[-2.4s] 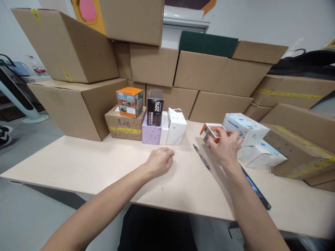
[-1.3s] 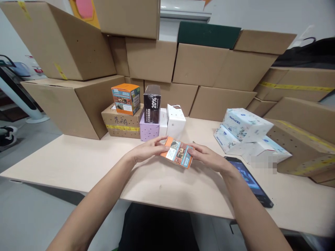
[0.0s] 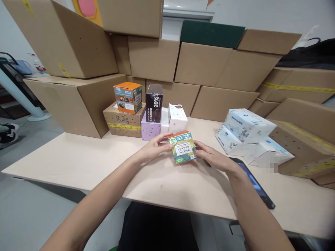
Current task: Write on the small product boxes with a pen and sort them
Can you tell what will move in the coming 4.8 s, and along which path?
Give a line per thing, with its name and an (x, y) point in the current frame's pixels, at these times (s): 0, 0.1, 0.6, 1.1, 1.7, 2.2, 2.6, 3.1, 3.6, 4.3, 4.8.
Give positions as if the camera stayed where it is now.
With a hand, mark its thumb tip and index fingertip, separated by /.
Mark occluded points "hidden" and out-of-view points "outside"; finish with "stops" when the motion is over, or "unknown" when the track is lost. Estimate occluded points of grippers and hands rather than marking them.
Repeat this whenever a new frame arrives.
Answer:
small orange product box: (183, 147) (182, 148) (178, 152) (183, 146) (180, 145) (179, 146) (176, 150) (180, 158) stops
black pen: (203, 155) (203, 155) (203, 155) (203, 155) (203, 155) (202, 150) (229, 143) (206, 141) (198, 139) (197, 139) (206, 137)
left hand: (174, 145)/(174, 135) (174, 144)/(174, 134) (169, 138)/(170, 140) (172, 158)/(174, 135) (174, 155)/(172, 141) (176, 150)/(173, 144) (179, 153)/(176, 137) (182, 158)/(174, 145) (184, 161)/(176, 148) stops
right hand: (193, 151)/(184, 140) (192, 151)/(183, 142) (190, 163)/(179, 150) (195, 141)/(192, 148) (199, 140)/(198, 147) (203, 152)/(206, 154) (217, 136)/(216, 133) (190, 139)/(189, 139) (185, 139)/(183, 147) (184, 140)/(183, 148) (199, 140)/(198, 144)

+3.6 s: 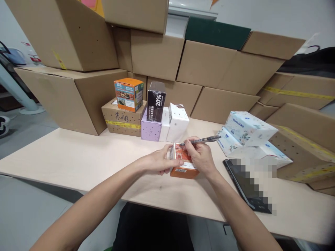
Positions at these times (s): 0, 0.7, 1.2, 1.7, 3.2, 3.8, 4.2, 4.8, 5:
small orange product box: (183, 161) (183, 161) (184, 160) (184, 156) (165, 164) stops
black pen: (200, 141) (199, 141) (207, 139) (198, 152) hidden hidden hidden hidden hidden
black handheld scanner phone: (247, 185) (247, 185) (247, 185) (247, 185) (190, 152) (188, 153) (189, 154) (190, 153) (195, 154)
left hand: (185, 163)/(177, 149) (185, 163)/(179, 150) (184, 161)/(178, 148) (181, 154)/(172, 143) (177, 143)/(180, 149) (177, 142)/(178, 149) (177, 143)/(178, 148) (176, 140)/(176, 148) (168, 140)/(171, 143)
right hand: (186, 140)/(184, 148) (186, 140)/(184, 149) (200, 141)/(199, 145) (198, 150)/(202, 151) (183, 163)/(207, 149) (181, 164)/(204, 149) (182, 165)/(203, 150) (182, 163)/(207, 150) (187, 163)/(213, 150)

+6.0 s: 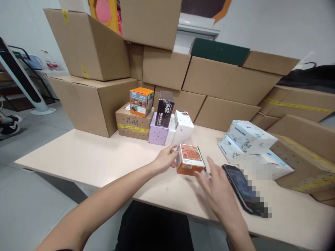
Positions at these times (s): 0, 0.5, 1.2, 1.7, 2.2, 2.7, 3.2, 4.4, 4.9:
small orange product box: (190, 159) (212, 145) (195, 134) stops
white and blue tissue pack: (251, 137) (251, 137) (244, 132) (238, 133) (185, 153) (192, 155) (190, 162) (194, 158) (194, 158)
left hand: (178, 152)/(177, 146) (178, 153)/(179, 149) (179, 154)/(179, 151) (175, 143)/(175, 147) (170, 134)/(169, 144) (175, 134)/(173, 142) (176, 145)/(168, 157) (182, 147)/(178, 154) (177, 139)/(178, 145)
right hand: (199, 171)/(208, 159) (215, 144)/(219, 139) (233, 129)/(250, 121) (241, 144)/(252, 130) (201, 155)/(201, 142) (207, 153)/(206, 150) (206, 155)/(199, 155) (209, 152)/(202, 155) (211, 149)/(208, 154)

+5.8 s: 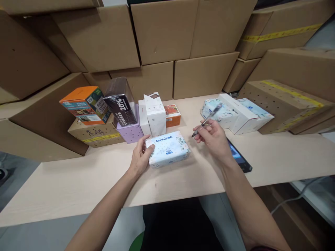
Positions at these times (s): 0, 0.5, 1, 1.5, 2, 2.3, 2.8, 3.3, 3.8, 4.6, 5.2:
black pen: (206, 120) (201, 123) (192, 134) (190, 132) (194, 127) (192, 134) (187, 139) stops
black handheld scanner phone: (238, 156) (238, 156) (238, 156) (238, 156) (238, 156) (238, 156) (224, 151) (219, 154) (193, 156) (181, 162) (179, 161)
left hand: (152, 144)/(150, 136) (158, 162)/(162, 152) (166, 160)/(170, 152) (166, 160)/(169, 153) (166, 160)/(169, 151) (165, 159)/(168, 151) (168, 172)/(175, 169) (195, 180)/(199, 178) (177, 157)/(190, 154) (172, 151)/(183, 151) (172, 151)/(181, 152)
right hand: (197, 125)/(202, 124) (188, 127)/(185, 129) (181, 136)/(181, 141) (179, 135)/(180, 141) (192, 135)/(194, 137) (193, 139)/(196, 138) (218, 159)/(236, 148) (212, 163)/(236, 148) (189, 169)/(211, 154) (184, 169)/(201, 155) (183, 169)/(202, 155)

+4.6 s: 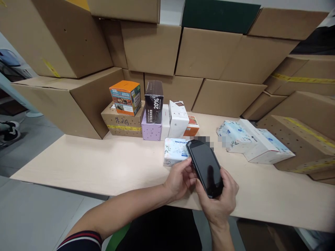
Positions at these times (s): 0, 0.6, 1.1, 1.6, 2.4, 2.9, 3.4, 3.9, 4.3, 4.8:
black handheld scanner phone: (205, 168) (204, 167) (215, 168) (235, 175) (269, 186) stops
white and blue tissue pack: (177, 151) (177, 151) (177, 151) (188, 153) (208, 158) (197, 114) stops
white and blue tissue pack: (234, 136) (234, 136) (234, 136) (234, 136) (234, 136) (234, 136) (234, 135) (213, 144) (190, 154) (192, 151)
left hand: (193, 157)/(200, 160) (192, 157)/(199, 160) (194, 160)/(202, 171) (191, 158)/(189, 143) (194, 164)/(194, 137) (191, 159)/(193, 151) (190, 162)/(191, 160) (186, 151)/(188, 149) (172, 130)/(174, 135) (178, 136)/(173, 149)
right hand: (198, 178)/(222, 168) (196, 178)/(223, 169) (204, 177)/(236, 170) unknown

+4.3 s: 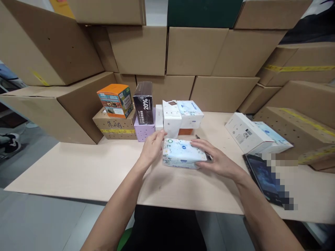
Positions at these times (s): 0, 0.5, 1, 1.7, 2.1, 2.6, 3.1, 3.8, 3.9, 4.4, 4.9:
black pen: (198, 138) (198, 138) (198, 138) hidden hidden hidden (230, 137) (200, 133) (199, 133) (195, 134) (196, 134)
left hand: (163, 130)/(167, 136) (170, 136)/(166, 149) (172, 142)/(168, 139) (168, 136)/(170, 141) (170, 142)/(172, 136) (172, 142)/(174, 137) (177, 145)/(177, 137) (174, 146)/(173, 136) stops
right hand: (199, 163)/(191, 144) (201, 161)/(196, 141) (203, 154)/(199, 144) (205, 154)/(204, 143) (207, 149)/(207, 147) (205, 151)/(207, 151) (224, 136)/(225, 142) (186, 131)/(186, 136) (186, 132)/(187, 138) (183, 135)/(185, 144) (184, 134)/(185, 142)

